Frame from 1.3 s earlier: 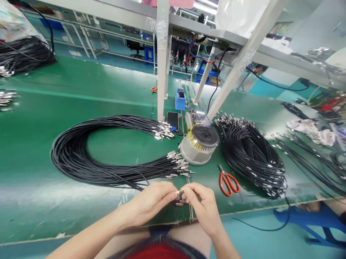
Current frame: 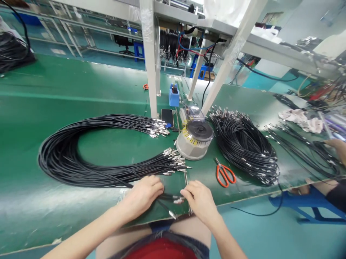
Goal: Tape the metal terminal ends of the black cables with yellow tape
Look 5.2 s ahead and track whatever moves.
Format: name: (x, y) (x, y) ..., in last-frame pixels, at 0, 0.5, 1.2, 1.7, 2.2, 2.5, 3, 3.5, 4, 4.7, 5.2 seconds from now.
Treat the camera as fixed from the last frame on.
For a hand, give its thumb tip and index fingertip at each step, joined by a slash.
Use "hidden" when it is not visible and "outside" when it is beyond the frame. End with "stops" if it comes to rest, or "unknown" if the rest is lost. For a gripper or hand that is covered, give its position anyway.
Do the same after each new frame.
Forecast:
black cable with metal terminals: hidden hidden (182, 175) (176, 173) (171, 169) (173, 169) (172, 169) (170, 175) (172, 180) (170, 182) (172, 189)
piece of yellow tape: hidden hidden hidden (194, 144) (174, 168) (176, 168) (176, 168) (172, 177) (174, 180) (175, 180) (176, 188)
left hand: (162, 189)/(162, 193) (155, 181)/(160, 178) (181, 174)/(182, 176) (173, 175)/(175, 176) (170, 171)/(172, 173) (169, 172)/(172, 173) (169, 172)/(172, 173) (168, 176)/(169, 180) (173, 182)/(173, 176) (166, 183)/(164, 196) (172, 188)/(170, 199)
right hand: (186, 184)/(185, 192) (176, 180)/(173, 175) (191, 173)/(188, 175) (195, 146)/(192, 149) (174, 171)/(173, 178) (176, 172)/(173, 179) (175, 170)/(173, 178) (173, 173)/(168, 176) (179, 176)/(175, 184) (179, 176)/(178, 186) (179, 183)/(179, 195)

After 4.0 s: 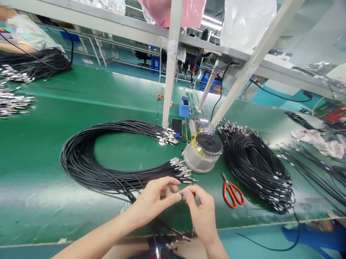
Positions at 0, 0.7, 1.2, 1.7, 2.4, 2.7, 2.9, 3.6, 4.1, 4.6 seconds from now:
black cable with metal terminals: (179, 193) (176, 195) (179, 203) (177, 205) (168, 236) hidden hidden hidden hidden hidden
black cable with metal terminals: hidden hidden hidden hidden hidden hidden (179, 174) (184, 178) (181, 186) (179, 190)
piece of yellow tape: (181, 193) (182, 194) (182, 202) (180, 204) hidden hidden hidden hidden hidden hidden
piece of yellow tape: hidden hidden hidden hidden hidden hidden hidden (195, 177) (184, 187) (183, 191)
left hand: (180, 195)/(180, 188) (173, 196)/(169, 209) (179, 201)/(176, 214) (177, 205)/(175, 218) (165, 237)/(168, 242) (178, 173)/(176, 175) (179, 171)/(178, 175) (184, 179)/(183, 183) (180, 188)/(185, 187) (180, 190)/(181, 191)
right hand: (186, 190)/(182, 198) (187, 190)/(184, 200) (186, 198)/(185, 210) (185, 200)/(184, 214) (194, 208)/(196, 220) (197, 177)/(195, 177) (207, 162)/(203, 162) (196, 180)/(191, 182) (184, 190)/(180, 196) (184, 191)/(180, 197)

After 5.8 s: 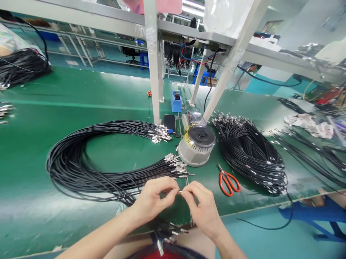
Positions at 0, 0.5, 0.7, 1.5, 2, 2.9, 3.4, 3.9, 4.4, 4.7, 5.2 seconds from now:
black cable with metal terminals: (177, 193) (175, 194) (176, 196) (183, 205) (179, 216) (180, 211) stops
black cable with metal terminals: hidden hidden hidden hidden hidden (161, 174) (178, 173) (171, 177) (171, 183) (171, 184) (168, 183)
piece of yellow tape: (180, 193) (179, 193) (179, 195) (184, 205) hidden hidden hidden hidden hidden hidden hidden
piece of yellow tape: hidden hidden hidden hidden hidden hidden (189, 170) (176, 186) (173, 185) (172, 185) (171, 190)
left hand: (176, 189)/(179, 194) (167, 200)/(176, 192) (171, 197)/(174, 199) (181, 204)/(180, 215) (180, 213)/(180, 223) (158, 174)/(164, 170) (177, 172)/(179, 176) (171, 178)/(173, 182) (170, 183)/(174, 184) (169, 185)/(172, 188) (168, 182)/(169, 185)
right hand: (185, 190)/(183, 200) (184, 188)/(183, 198) (181, 192)/(183, 198) (187, 200)/(187, 215) (182, 211)/(183, 228) (194, 148)/(191, 149) (189, 171)/(185, 173) (177, 186)/(174, 191) (174, 185)/(171, 193) (173, 186)/(176, 197) (170, 190)/(168, 193)

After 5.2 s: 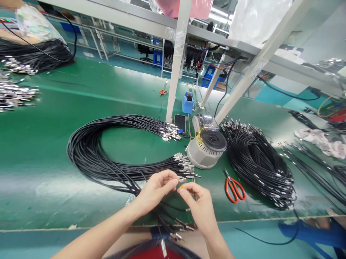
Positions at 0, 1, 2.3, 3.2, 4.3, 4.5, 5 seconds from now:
black cable with metal terminals: (180, 181) (179, 185) (182, 190) (182, 195) hidden hidden hidden
left hand: (180, 180)/(180, 183) (181, 184)/(179, 188) (174, 200)/(182, 200) (181, 195)/(181, 206) (183, 166)/(184, 168) (182, 171)/(185, 166) (174, 176)/(174, 179)
right hand: (181, 188)/(178, 191) (184, 184)/(179, 186) (188, 189)/(185, 198) (189, 195)/(186, 203) (204, 163)/(201, 161) (202, 150)/(199, 149) (193, 159)/(190, 163)

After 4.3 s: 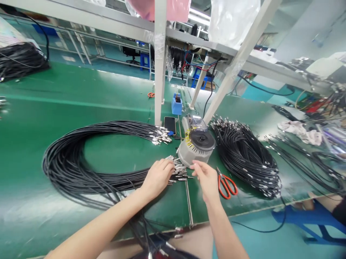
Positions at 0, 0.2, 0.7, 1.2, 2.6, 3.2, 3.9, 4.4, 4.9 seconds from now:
black cable with metal terminals: hidden (170, 178) (165, 182) (168, 181) (168, 182) (168, 183) (172, 189) (170, 190) (170, 193)
piece of yellow tape: hidden hidden (180, 161) (169, 184) (171, 182) (171, 183) (174, 188) (173, 190) (173, 193)
left hand: (174, 169)/(175, 170) (173, 174)/(176, 169) (165, 180)/(165, 183) (167, 185)/(171, 181) (166, 185)/(170, 183) (166, 186)/(168, 186) (172, 188)/(173, 190) (164, 196)/(171, 192) (168, 194)/(171, 200)
right hand: (194, 163)/(192, 161) (191, 151)/(189, 149) (182, 161)/(179, 165) (171, 184)/(168, 192) (170, 185)/(169, 187) (170, 183)/(168, 184) (177, 187)/(174, 192) (176, 184)/(176, 192) (178, 187)/(177, 196)

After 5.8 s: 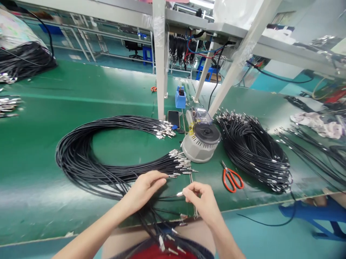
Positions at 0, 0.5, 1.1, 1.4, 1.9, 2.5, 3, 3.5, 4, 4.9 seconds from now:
black cable with metal terminals: (178, 194) (179, 187) (179, 187) (179, 187) (179, 187) hidden hidden hidden hidden hidden
black cable with metal terminals: hidden hidden (167, 176) (164, 170) (163, 174) (160, 174) (158, 178) (159, 176) (160, 176) (157, 181)
piece of yellow tape: hidden hidden hidden hidden (190, 133) (162, 179) (161, 178) (161, 183) (160, 178) (160, 179)
left hand: (167, 180)/(171, 182) (169, 172)/(168, 176) (165, 172)/(170, 171) (161, 172)/(165, 172) (160, 178)/(164, 178) (157, 176)/(160, 179) (155, 178)/(156, 183) (158, 176)/(159, 181) (157, 176)/(160, 181) (155, 179)/(154, 187)
right hand: (186, 187)/(187, 196) (196, 161)/(193, 160) (192, 133)/(192, 134) (182, 147)/(183, 149) (190, 130)/(189, 132) (164, 178)/(163, 190) (161, 177)/(164, 190) (161, 180)/(160, 185) (160, 177)/(158, 182) (159, 180)/(156, 182)

